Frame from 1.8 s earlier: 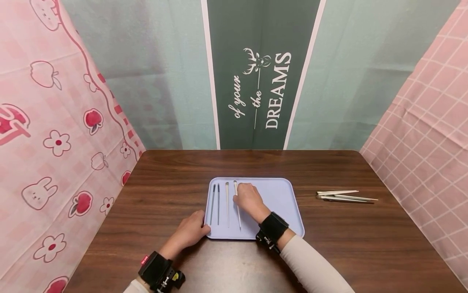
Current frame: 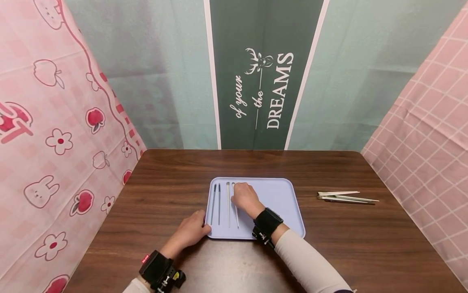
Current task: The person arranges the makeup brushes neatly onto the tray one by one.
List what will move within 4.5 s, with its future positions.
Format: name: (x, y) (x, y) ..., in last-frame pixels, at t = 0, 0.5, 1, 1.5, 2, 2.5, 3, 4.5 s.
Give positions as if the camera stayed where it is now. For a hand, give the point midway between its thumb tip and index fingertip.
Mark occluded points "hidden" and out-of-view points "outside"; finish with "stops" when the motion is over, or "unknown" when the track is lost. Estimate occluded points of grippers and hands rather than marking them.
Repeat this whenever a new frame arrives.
right hand: (241, 199) (240, 200) (240, 199) (240, 199) (242, 197) (248, 197) (257, 196) (280, 198)

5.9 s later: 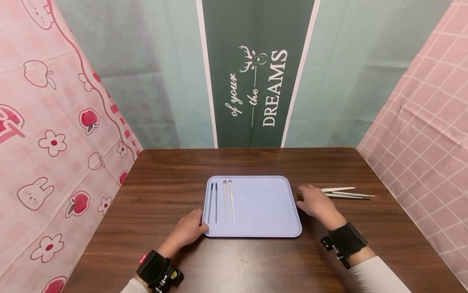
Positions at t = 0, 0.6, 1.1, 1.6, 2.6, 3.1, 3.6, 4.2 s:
right hand: (306, 198) (320, 201) (328, 203) (336, 205) (343, 202) stops

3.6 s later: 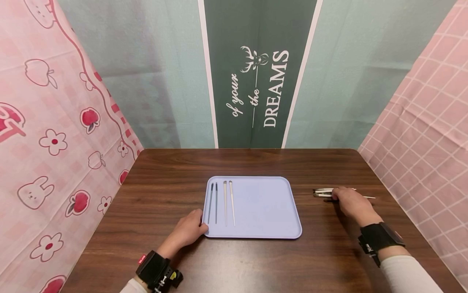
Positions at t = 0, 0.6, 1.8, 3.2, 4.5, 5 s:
black makeup brush: (345, 200) (344, 201) (322, 200) (297, 205) (272, 206) (264, 206)
right hand: (346, 201) (346, 204) (325, 198) (299, 199) (278, 197) (272, 197)

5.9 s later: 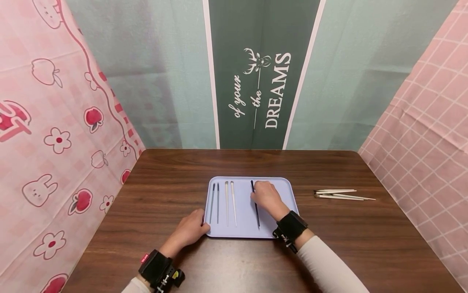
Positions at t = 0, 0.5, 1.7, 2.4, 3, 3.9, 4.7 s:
black makeup brush: (255, 203) (252, 204) (243, 204) stops
right hand: (260, 197) (257, 196) (248, 198) (248, 197) (248, 197) (246, 195) (266, 198)

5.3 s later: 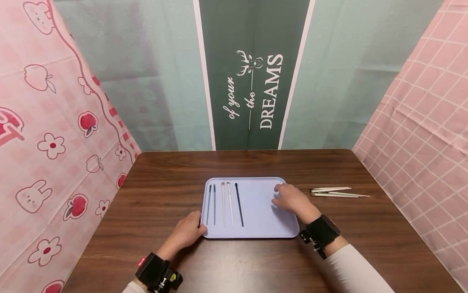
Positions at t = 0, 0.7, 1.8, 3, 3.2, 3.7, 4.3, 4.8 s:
right hand: (280, 198) (301, 198) (326, 201) (337, 200) stops

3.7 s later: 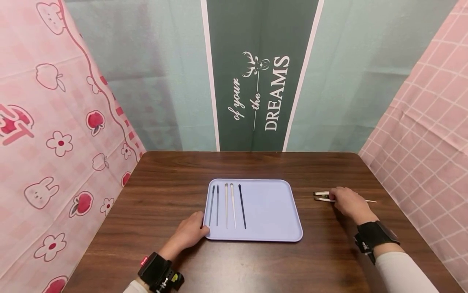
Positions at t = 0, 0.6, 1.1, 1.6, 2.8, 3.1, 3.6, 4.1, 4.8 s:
cream makeup brush: (339, 201) (339, 201) (337, 201) (329, 202) (309, 206) (305, 206) (296, 205) (287, 204) (273, 204)
right hand: (343, 205) (345, 204) (342, 204) (334, 204) (315, 205) (311, 205) (303, 203) (294, 202) (279, 203)

